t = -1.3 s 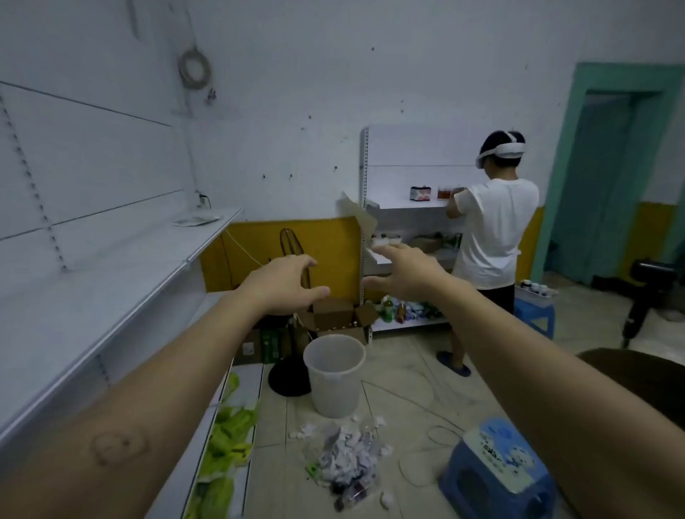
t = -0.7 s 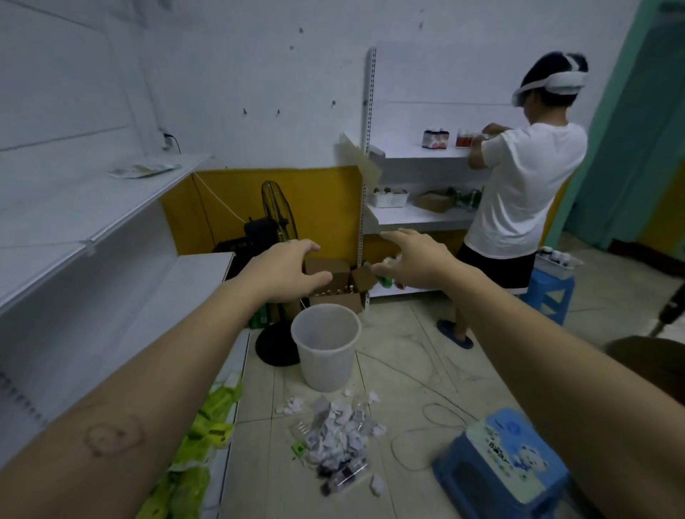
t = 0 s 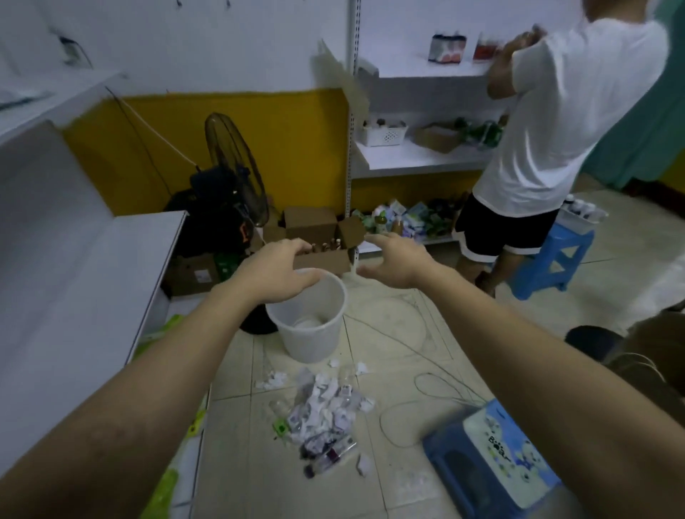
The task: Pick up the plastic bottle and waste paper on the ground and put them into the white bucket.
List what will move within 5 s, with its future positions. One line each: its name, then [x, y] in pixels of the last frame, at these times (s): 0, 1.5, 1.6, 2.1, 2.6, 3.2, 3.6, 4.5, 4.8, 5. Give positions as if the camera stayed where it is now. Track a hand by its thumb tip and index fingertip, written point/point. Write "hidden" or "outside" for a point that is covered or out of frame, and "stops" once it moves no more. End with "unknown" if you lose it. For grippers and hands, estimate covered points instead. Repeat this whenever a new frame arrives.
white plastic bucket: [308, 318] [308, 318] [308, 318] [308, 318] [308, 318] [308, 318] [308, 318] [307, 314] [316, 329] [317, 327]
clear bottle with red label: hidden [345, 384] [345, 384] [345, 384] [344, 383] [364, 325] [347, 302] hidden hidden hidden
crumpled white paper: hidden hidden hidden [336, 400] [332, 393] [355, 342] [335, 305] hidden hidden hidden
left hand: [327, 270]/[311, 242] [332, 330]/[327, 336] [332, 344]/[324, 347] [339, 406]/[327, 398] [329, 399]/[329, 399] [352, 348]/[352, 346] [332, 310]/[335, 311] [333, 337]/[333, 331] [348, 353]/[344, 346] [346, 369]/[332, 361]
right hand: [354, 268]/[366, 234] [349, 316]/[344, 313] [351, 330]/[344, 324] [351, 387]/[336, 377] [350, 384]/[341, 374] [367, 329]/[366, 324] [346, 295]/[346, 299] [351, 319]/[344, 321] [365, 336]/[359, 338] [372, 344]/[368, 338]

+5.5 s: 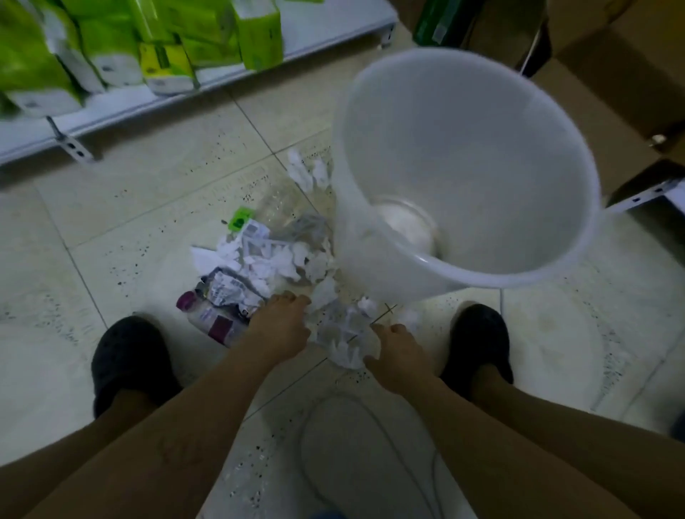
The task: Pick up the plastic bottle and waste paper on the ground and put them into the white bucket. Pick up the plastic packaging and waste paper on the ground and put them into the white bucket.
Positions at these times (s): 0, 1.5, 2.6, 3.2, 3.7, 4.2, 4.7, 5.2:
crumpled white paper: [322, 294] [478, 162] hidden hidden hidden hidden hidden hidden
crumpled white paper: [367, 307] [558, 187] hidden hidden hidden hidden hidden hidden
crumpled white paper: [299, 171] [299, 171] [299, 171] [254, 178] [191, 185] [200, 186] [212, 201] [195, 214]
crumpled white paper: [320, 172] [320, 172] [320, 172] [320, 172] [320, 172] [287, 149] [271, 202] [235, 227]
left hand: [309, 327]/[307, 299] [484, 157]/[454, 115] [239, 201]/[231, 176] [224, 221]/[213, 195] [190, 188]/[186, 190] [206, 183]/[201, 201] [221, 201]/[209, 217] [189, 220]/[191, 236]
right hand: [364, 352]/[373, 323] [542, 198]/[557, 158] [281, 185]/[299, 169] [253, 183]/[258, 183] [187, 162]/[202, 179] [297, 151]/[308, 147] [277, 204]/[280, 212] [245, 227]/[252, 238]

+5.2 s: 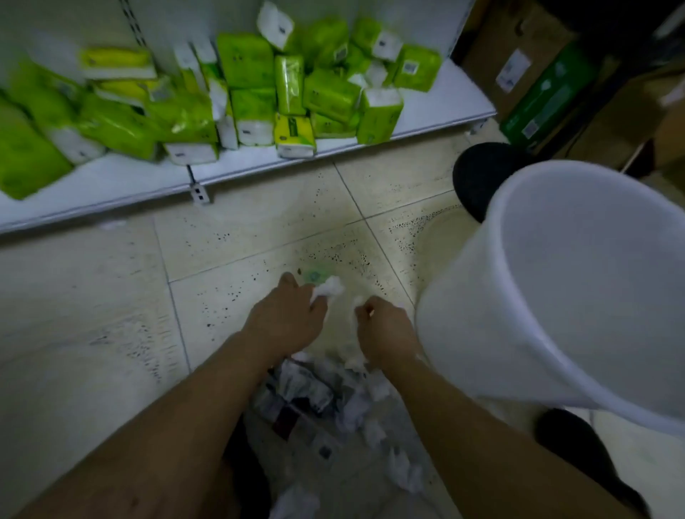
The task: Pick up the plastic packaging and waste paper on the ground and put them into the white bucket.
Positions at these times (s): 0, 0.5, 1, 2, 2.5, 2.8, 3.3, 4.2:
translucent plastic grid rack: [427, 444] [427, 444] [427, 444] [427, 444] [426, 434] [444, 434] [475, 461] outside
crumpled white paper: [327, 289] [627, 284] hidden hidden hidden hidden hidden hidden
crumpled white paper: [361, 306] outside hidden hidden hidden hidden hidden hidden
crumpled white paper: [485, 420] [485, 420] [485, 420] [485, 420] [444, 458] [448, 459] [487, 449] [667, 341]
crumpled white paper: [405, 471] [405, 471] [405, 471] [405, 471] [405, 471] [428, 465] [435, 480] [679, 455]
left hand: [322, 294]/[314, 307] [570, 283]/[573, 283] [628, 380]/[616, 342] [417, 439]/[416, 415] [397, 423]/[395, 414] [411, 432]/[406, 439] [421, 424]/[406, 431] [624, 348]/[623, 373]
right hand: [361, 304]/[363, 314] outside/[670, 277] outside [471, 438]/[486, 411] [443, 462]/[449, 461] [453, 477]/[452, 483] [497, 491]/[530, 511] outside

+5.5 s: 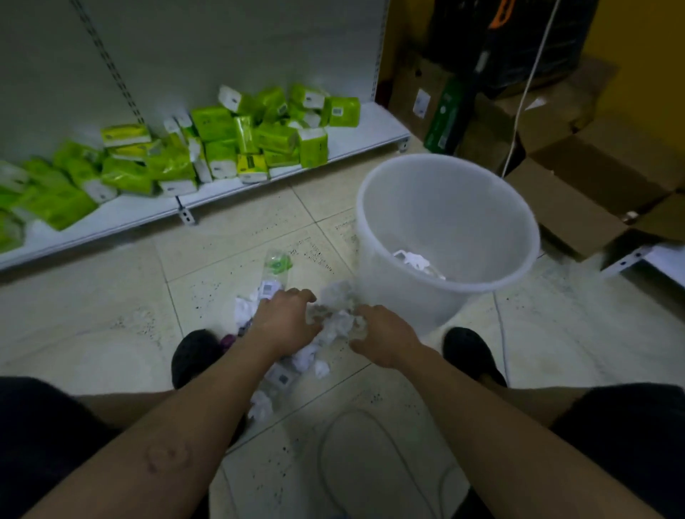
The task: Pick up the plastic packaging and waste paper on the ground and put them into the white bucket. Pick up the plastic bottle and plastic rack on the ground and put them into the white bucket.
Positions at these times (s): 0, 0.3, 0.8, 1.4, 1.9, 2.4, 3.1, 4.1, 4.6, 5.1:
clear bottle with purple cap: [273, 372] [273, 372] [260, 366] [275, 364] [296, 275] [410, 186] hidden hidden hidden [418, 265]
crumpled white paper: [321, 369] [321, 369] [318, 371] [327, 363] [346, 268] [481, 205] hidden hidden hidden hidden
crumpled white paper: [260, 406] [260, 406] [260, 406] [260, 406] [260, 406] [260, 406] [260, 406] [269, 394] [290, 382] [309, 342]
crumpled white paper ball: [304, 358] [304, 358] [304, 358] [304, 358] [304, 358] [304, 358] [304, 358] [304, 358] [314, 381] [340, 348]
left hand: [324, 321]/[315, 297] [282, 361]/[277, 346] [271, 377]/[280, 346] [273, 356]/[283, 335] [312, 288]/[287, 260] [460, 170]/[427, 150] [378, 257]/[365, 229] [275, 400]/[260, 381] [294, 384]/[283, 391] [312, 343]/[303, 355]
right hand: [348, 341]/[353, 311] [338, 370]/[348, 344] [320, 375]/[319, 357] [325, 364]/[325, 357] [343, 276]/[342, 265] [475, 208]/[483, 198] [399, 253]/[418, 214] [307, 367]/[311, 339] [317, 388]/[319, 371] [336, 355]/[345, 346]

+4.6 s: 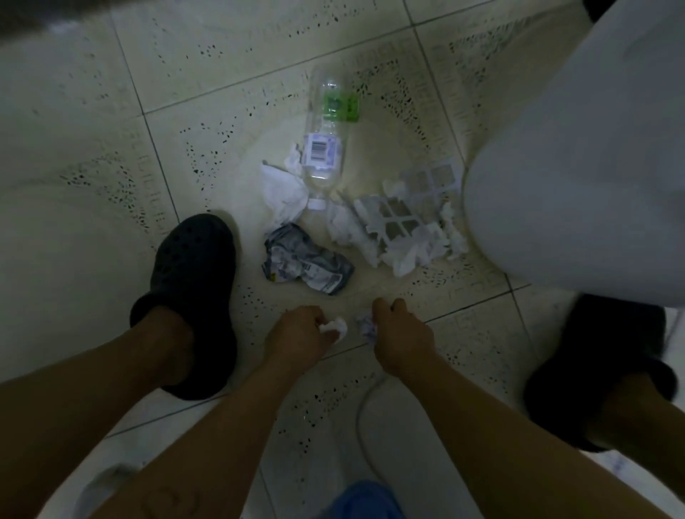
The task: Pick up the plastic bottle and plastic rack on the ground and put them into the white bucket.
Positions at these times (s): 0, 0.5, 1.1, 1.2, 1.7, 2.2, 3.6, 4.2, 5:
clear bottle with white barcode label: [325, 134] [325, 134] [325, 134] [325, 134] [325, 134] [325, 134] [320, 172] [337, 169] outside
translucent plastic grid rack: [430, 183] [430, 183] hidden hidden hidden hidden [391, 226] [392, 220] outside
crumpled white paper: [334, 327] [390, 327] hidden hidden hidden hidden hidden hidden hidden
crumpled white paper ball: [368, 325] [438, 331] hidden hidden hidden hidden hidden hidden hidden
left hand: [338, 328]/[323, 338] [390, 316]/[371, 339] unknown
right hand: [372, 339]/[377, 311] [431, 344]/[453, 335] unknown

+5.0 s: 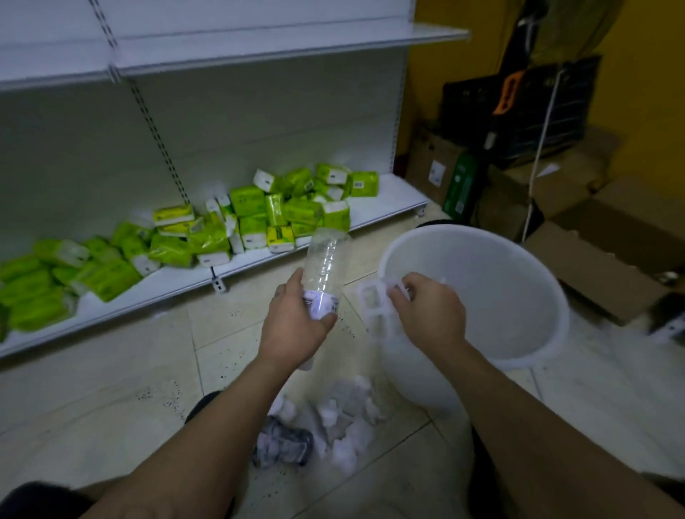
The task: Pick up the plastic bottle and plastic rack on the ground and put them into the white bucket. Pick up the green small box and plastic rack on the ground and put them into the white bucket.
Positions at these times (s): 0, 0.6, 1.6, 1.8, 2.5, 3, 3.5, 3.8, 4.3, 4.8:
clear bottle with white barcode label: [321, 287] [404, 277] [457, 323] stops
small green box: [306, 326] [306, 326] [306, 326] [306, 326] [310, 323] [307, 343] [322, 370] [319, 374] [304, 369] [301, 361]
translucent plastic grid rack: [378, 305] [512, 309] hidden hidden hidden hidden hidden hidden hidden hidden
translucent plastic grid rack: [348, 405] [348, 405] [348, 405] [348, 405] [348, 405] [348, 405] [338, 400] [335, 407] [336, 394] [337, 389]
left hand: [336, 312]/[299, 266] [458, 277]/[414, 250] [303, 351]/[285, 324] [298, 358]/[282, 336] [314, 339]/[310, 317] [308, 349]/[301, 335] [328, 374]/[322, 363] [323, 379]/[316, 367] [308, 376]/[298, 360] [305, 371]/[294, 349]
right hand: [396, 282]/[403, 296] [530, 289]/[535, 294] [348, 377]/[350, 345] [343, 381]/[348, 355] [330, 367]/[335, 353] [347, 371]/[351, 358] [343, 407]/[355, 385] [342, 400]/[352, 393] [342, 397]/[342, 388] [347, 378]/[344, 364]

